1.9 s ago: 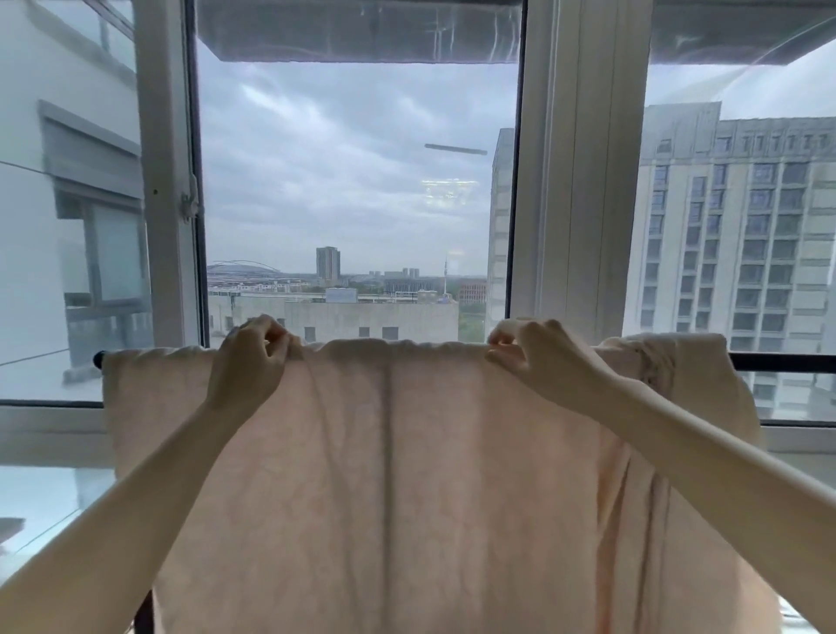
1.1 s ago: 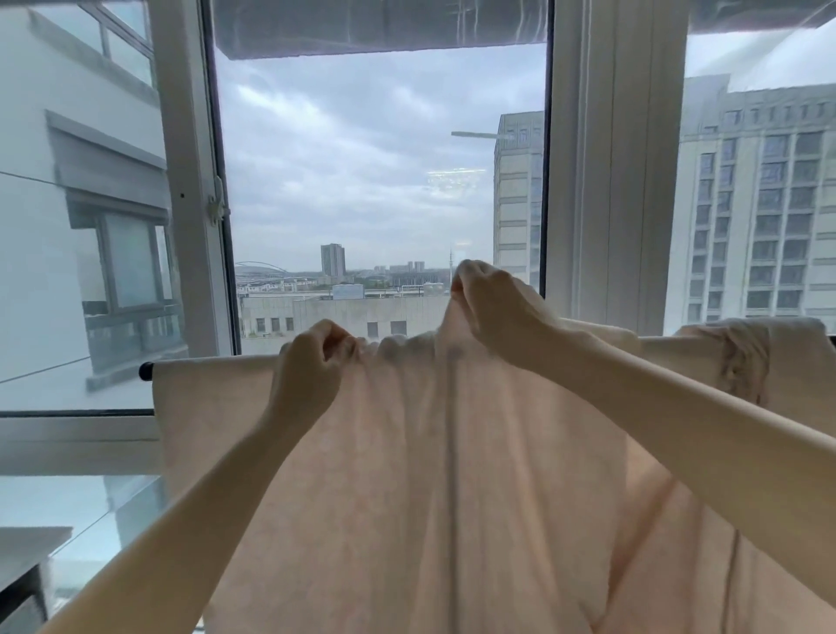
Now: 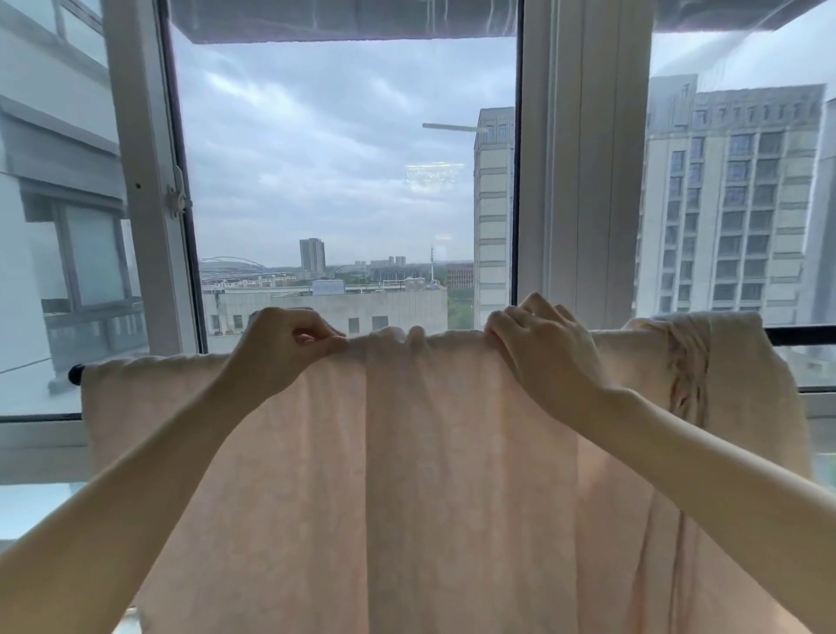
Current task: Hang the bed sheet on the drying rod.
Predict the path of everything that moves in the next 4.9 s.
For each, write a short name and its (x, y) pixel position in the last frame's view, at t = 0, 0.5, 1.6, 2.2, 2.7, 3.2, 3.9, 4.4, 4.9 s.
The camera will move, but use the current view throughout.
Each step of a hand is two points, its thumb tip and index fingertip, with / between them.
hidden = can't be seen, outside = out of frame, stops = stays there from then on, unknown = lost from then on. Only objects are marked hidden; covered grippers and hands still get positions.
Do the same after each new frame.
pale pink bed sheet: (451, 486) (452, 487) (421, 491) (438, 487) (507, 494) (550, 508) (534, 483) (550, 490) (528, 457)
left hand: (346, 346)/(341, 342) (270, 339)/(264, 345) (388, 317)/(394, 328) (369, 315)/(372, 324) (487, 329)/(494, 329) (470, 330)/(473, 335) (523, 346)/(522, 337) (608, 345)/(604, 320) (650, 331)/(630, 334)
right hand: (501, 347)/(499, 341) (503, 313)/(506, 324) (564, 329)/(560, 336) (663, 305)/(657, 308) (609, 334)/(617, 335) (683, 307)/(677, 299) (655, 343)/(633, 337) (722, 351)/(692, 331) (740, 364)/(684, 339)

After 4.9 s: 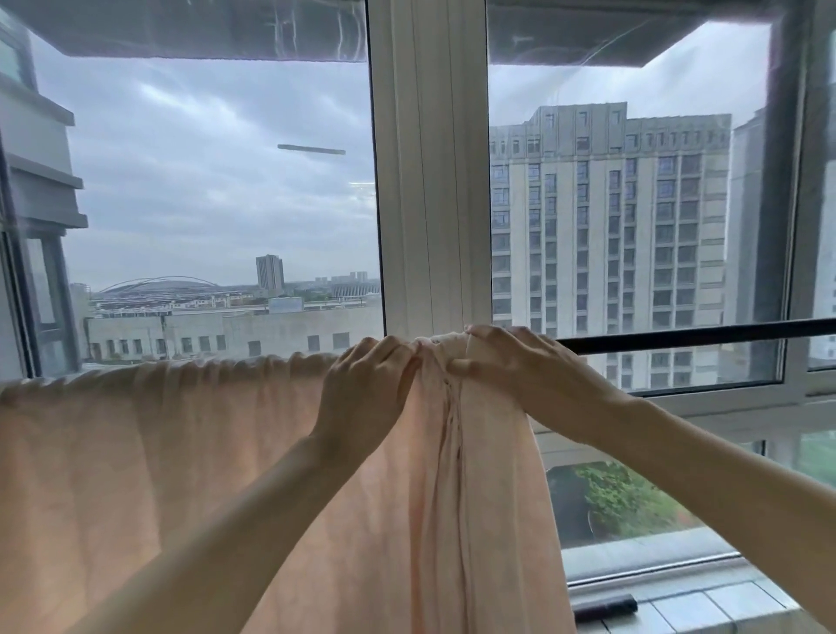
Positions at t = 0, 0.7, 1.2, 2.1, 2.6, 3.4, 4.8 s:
pale pink bed sheet: (274, 497) (401, 515) (469, 516) (461, 512) (442, 518) (455, 515) (494, 481)
left hand: (415, 355)/(410, 357) (419, 351)/(413, 362) (503, 355)/(492, 351) (470, 346)/(468, 346) (549, 327)/(545, 318) (561, 335)/(556, 337) (545, 330)/(535, 343)
right hand: (508, 382)/(450, 361) (653, 337)/(622, 318) (628, 345)/(591, 336) (631, 335)/(622, 327) (562, 310)/(562, 311) (631, 339)/(621, 336) (758, 317)/(734, 319)

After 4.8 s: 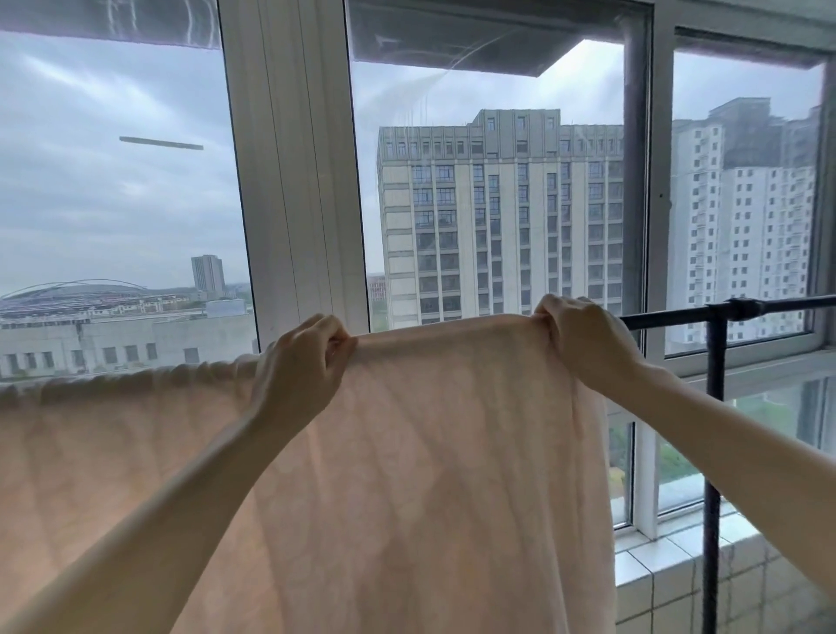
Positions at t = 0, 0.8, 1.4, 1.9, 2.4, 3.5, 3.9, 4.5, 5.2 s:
pale pink bed sheet: (287, 497) (344, 476) (412, 489) (390, 496) (356, 490) (225, 521) (289, 507) (398, 470) (418, 478)
left hand: (352, 336)/(341, 351) (484, 333)/(480, 338) (603, 379)/(552, 332) (520, 364)/(500, 326) (486, 331)/(498, 320) (375, 334)/(378, 353) (379, 324)/(376, 352) (390, 319)/(389, 341) (502, 328)/(500, 319)
right hand: (555, 316)/(539, 319) (573, 327)/(553, 318) (562, 342)/(546, 318) (541, 336)/(530, 316) (507, 292)/(500, 296) (427, 323)/(435, 347) (490, 284)/(480, 304) (612, 261)/(607, 280) (609, 276)/(594, 279)

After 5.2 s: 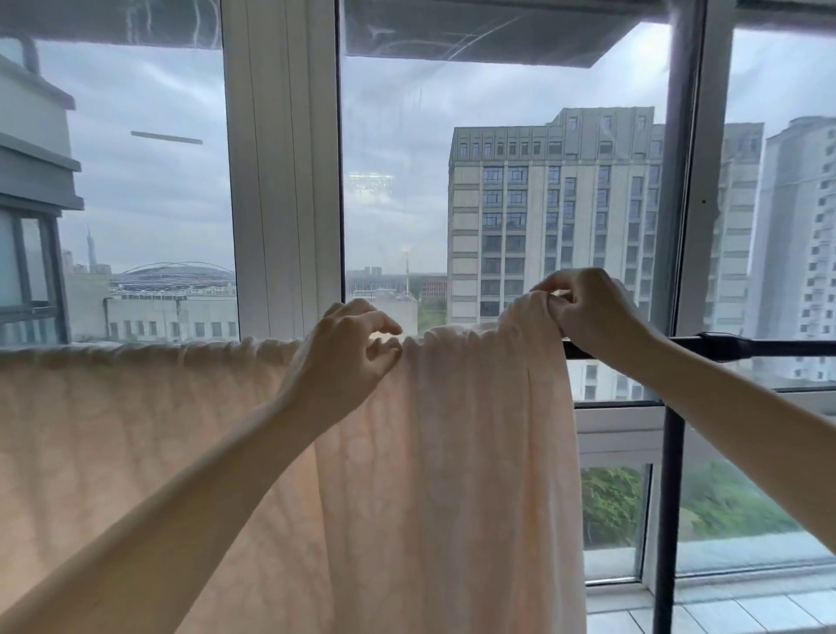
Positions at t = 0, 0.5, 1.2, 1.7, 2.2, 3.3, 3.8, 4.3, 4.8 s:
pale pink bed sheet: (261, 494) (171, 503) (110, 509) (108, 515) (104, 513) (250, 487) (339, 484) (374, 481) (370, 479)
left hand: (400, 341)/(401, 331) (464, 344)/(424, 306) (364, 334)/(350, 320) (339, 337)/(349, 321) (347, 317)/(349, 322) (348, 327)/(358, 330) (445, 345)/(448, 329) (416, 327)/(410, 338) (482, 345)/(478, 346)
right hand: (544, 291)/(532, 294) (427, 276)/(410, 280) (380, 335)/(382, 332) (361, 318)/(364, 324) (332, 308)/(348, 309) (523, 288)/(504, 288) (626, 314)/(597, 315) (665, 282)/(657, 296) (572, 333)/(568, 340)

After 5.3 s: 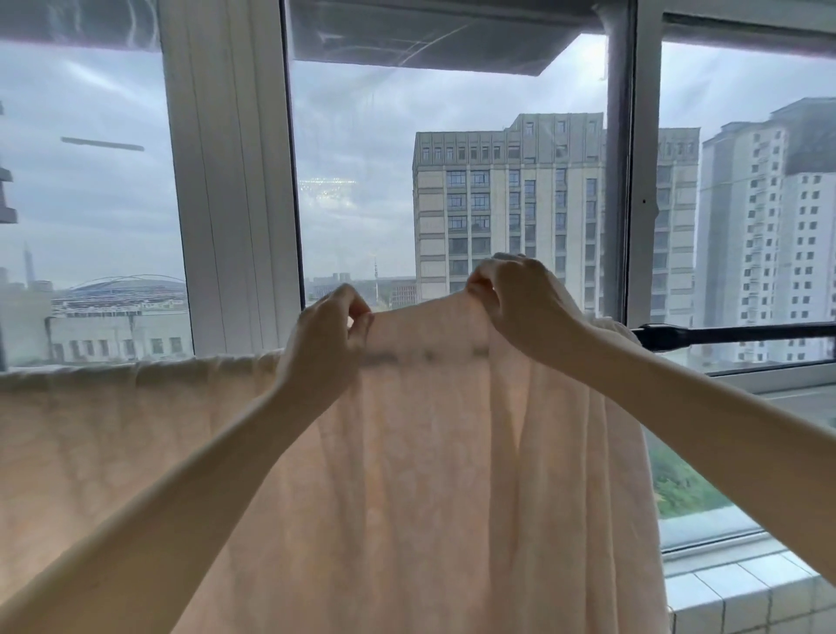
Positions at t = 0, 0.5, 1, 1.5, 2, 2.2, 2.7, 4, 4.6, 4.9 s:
pale pink bed sheet: (307, 497) (296, 497) (326, 474) (364, 470) (444, 472) (456, 473) (440, 481) (521, 482) (530, 469) (544, 461)
left hand: (369, 312)/(367, 319) (413, 340)/(421, 335) (410, 329)/(408, 337) (393, 332)/(397, 343) (552, 338)/(542, 319) (582, 342)/(568, 312) (522, 327)/(520, 337) (592, 321)/(590, 323) (574, 314)/(579, 325) (549, 321)/(558, 330)
right hand: (472, 277)/(470, 285) (428, 326)/(422, 333) (532, 339)/(530, 341) (601, 345)/(581, 330) (613, 338)/(581, 321) (633, 336)/(597, 314) (608, 360)/(590, 314) (691, 320)/(651, 319) (654, 296)/(646, 306) (689, 314)/(686, 319)

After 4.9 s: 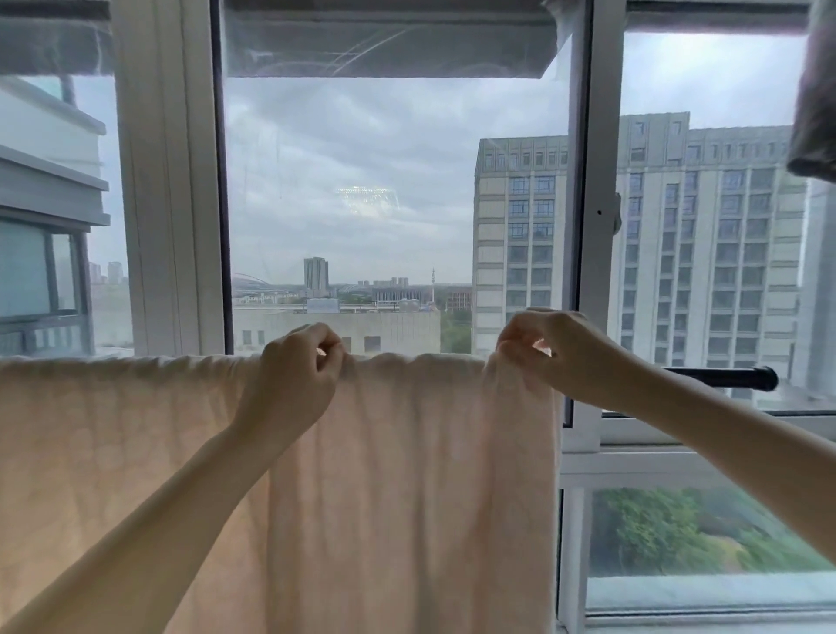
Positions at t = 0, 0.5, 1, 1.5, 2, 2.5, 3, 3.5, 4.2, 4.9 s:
pale pink bed sheet: (255, 497) (263, 500) (264, 501) (263, 510) (256, 512) (255, 512) (260, 507) (255, 504) (354, 488) (400, 511)
left hand: (337, 344)/(344, 355) (419, 357)/(415, 363) (326, 349)/(339, 352) (472, 369)/(468, 356) (435, 355)/(429, 360) (369, 341)/(362, 349) (360, 339)/(353, 348) (419, 332)/(424, 336) (433, 326)/(429, 352) (629, 388)/(599, 367)
right hand: (500, 346)/(497, 352) (486, 353)/(482, 355) (527, 372)/(506, 354) (498, 376)/(488, 356) (447, 335)/(453, 331) (470, 368)/(477, 363) (491, 362)/(494, 350) (512, 373)/(506, 361) (648, 301)/(628, 307) (613, 355)/(607, 363)

